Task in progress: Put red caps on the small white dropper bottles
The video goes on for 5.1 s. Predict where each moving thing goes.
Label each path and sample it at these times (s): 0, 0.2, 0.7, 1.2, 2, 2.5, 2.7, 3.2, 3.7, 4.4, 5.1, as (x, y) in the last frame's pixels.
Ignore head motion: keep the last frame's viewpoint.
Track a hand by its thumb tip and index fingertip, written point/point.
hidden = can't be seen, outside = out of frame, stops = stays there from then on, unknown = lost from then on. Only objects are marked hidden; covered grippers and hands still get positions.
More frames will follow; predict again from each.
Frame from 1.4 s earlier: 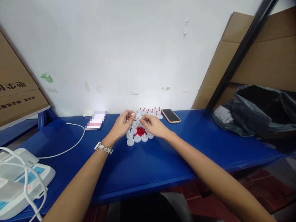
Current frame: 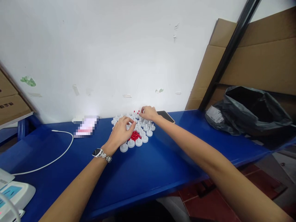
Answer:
white plastic dropper top: (140, 115) (140, 115) (135, 120) (136, 120) (123, 121) (132, 124) (139, 115) (141, 117) hidden hidden hidden
white plastic dropper top: hidden hidden hidden hidden hidden hidden hidden hidden (137, 115) (135, 121) (131, 124)
left hand: (136, 123)/(135, 125) (136, 123)/(135, 125) (137, 123)/(135, 118) (139, 122)/(138, 121) (125, 114)/(126, 126) (136, 126)/(135, 123) (135, 125)/(132, 120) (137, 129)/(135, 129) (136, 128)/(135, 129) (138, 125)/(137, 116) (131, 117)/(132, 131)
right hand: (140, 114)/(142, 114) (141, 113)/(142, 114) (137, 116)/(141, 123) (139, 115)/(142, 126) (139, 117)/(143, 126) (135, 122)/(137, 122) (142, 113)/(143, 113) (143, 115)/(142, 115) (138, 113)/(139, 113) (138, 118)/(140, 126) (136, 119)/(138, 128)

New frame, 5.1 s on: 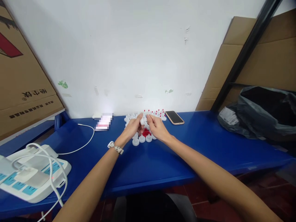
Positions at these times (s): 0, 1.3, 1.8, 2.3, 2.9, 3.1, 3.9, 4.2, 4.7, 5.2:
white plastic dropper top: (143, 120) (148, 111) (147, 114) hidden hidden hidden hidden hidden hidden hidden
white plastic dropper top: hidden hidden hidden (146, 111) (146, 119) (145, 117) (142, 119) (147, 110) (145, 114) hidden
left hand: (143, 114)/(143, 127) (145, 121)/(143, 121) (145, 123)/(144, 124) (143, 121)/(142, 118) (149, 123)/(148, 116) (147, 116)/(147, 121) (146, 121)/(144, 119) (143, 122)/(141, 121) (146, 124)/(144, 125) (145, 123)/(144, 125)
right hand: (147, 116)/(149, 124) (150, 109)/(150, 110) (147, 111)/(147, 111) (147, 107)/(147, 108) (149, 113)/(150, 122) (147, 113)/(149, 123) (145, 117)/(145, 117) (149, 107)/(148, 107) (147, 111)/(145, 112) (149, 108)/(149, 108)

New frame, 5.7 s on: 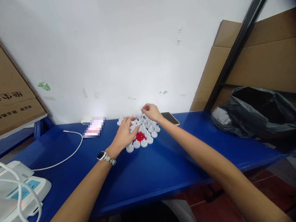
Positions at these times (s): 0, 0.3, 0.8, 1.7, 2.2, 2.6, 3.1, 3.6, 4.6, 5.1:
white plastic dropper top: (141, 114) (140, 122) (141, 121) (138, 125) (134, 121) (136, 123) (145, 114) (143, 116) hidden hidden
white plastic dropper top: hidden hidden hidden hidden hidden hidden hidden hidden (147, 116) (140, 123)
left hand: (139, 126)/(137, 120) (142, 126)/(141, 118) (144, 124)/(141, 122) (138, 116)/(134, 132) (134, 117)/(136, 124) (139, 125)/(138, 124) (140, 126)/(139, 125) (142, 129)/(141, 130) (143, 129)/(142, 131) (143, 126)/(141, 118)
right hand: (143, 110)/(142, 111) (143, 118)/(145, 124) (144, 116)/(146, 126) (142, 120)/(145, 129) (148, 115)/(149, 125) (141, 127)/(141, 126) (147, 111)/(146, 112) (144, 113)/(142, 114) (147, 114)/(148, 114) (143, 118)/(144, 120)

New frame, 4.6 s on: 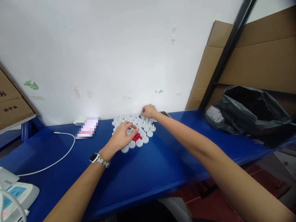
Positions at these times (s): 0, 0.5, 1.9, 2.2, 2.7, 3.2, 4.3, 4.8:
white plastic dropper top: (143, 115) (135, 123) (134, 125) (143, 111) (143, 115) hidden hidden hidden
white plastic dropper top: hidden hidden hidden hidden hidden (143, 114) (127, 119) (135, 125)
left hand: (139, 129)/(137, 131) (138, 126)/(136, 118) (137, 128)/(135, 124) (137, 128)/(135, 124) (139, 129)/(138, 131) (139, 128)/(138, 122) (129, 120)/(129, 120) (138, 127)/(136, 123)
right hand: (143, 114)/(144, 114) (138, 118)/(139, 120) (138, 121)/(137, 122) (145, 110)/(144, 110) (143, 112)/(143, 112) (146, 112)/(145, 112) (144, 118)/(147, 128) (140, 121)/(138, 123)

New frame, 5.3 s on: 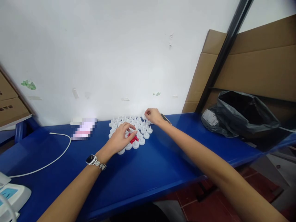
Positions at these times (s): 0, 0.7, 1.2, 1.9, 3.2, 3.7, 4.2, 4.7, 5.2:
white plastic dropper top: hidden (148, 122) (137, 123) (132, 126) (127, 127) (111, 138) (115, 144) hidden hidden
white plastic dropper top: hidden hidden hidden hidden hidden hidden hidden (152, 121) (138, 121)
left hand: (136, 131)/(136, 131) (139, 132)/(138, 133) (137, 129)/(135, 122) (134, 130)/(134, 122) (131, 129)/(131, 125) (114, 142)/(112, 138) (116, 149)/(114, 140) (144, 126)/(142, 128) (141, 123)/(140, 116)
right hand: (147, 114)/(145, 115) (149, 119)/(148, 120) (134, 122)/(137, 124) (135, 121)/(142, 129) (134, 128)/(131, 129) (131, 128)/(131, 133) (131, 130)/(132, 135) (152, 121)/(153, 116) (141, 119)/(142, 120)

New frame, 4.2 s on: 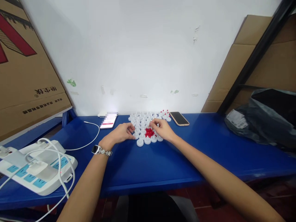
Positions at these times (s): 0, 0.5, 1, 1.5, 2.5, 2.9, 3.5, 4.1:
white plastic dropper top: hidden (169, 118) (157, 116) (147, 122) (150, 120) stops
left hand: (136, 139)/(134, 132) (162, 121)/(160, 123) (161, 118)/(159, 112) (149, 127)/(148, 119) (155, 125)/(151, 118) (148, 114)/(146, 127) (147, 115)/(145, 127) (150, 118)/(147, 127)
right hand: (150, 124)/(150, 128) (169, 117)/(170, 113) (160, 114)/(161, 115) (149, 115)/(150, 124) (153, 115)/(154, 126) (150, 117)/(151, 127) (152, 117)/(153, 126) (152, 116)/(155, 126)

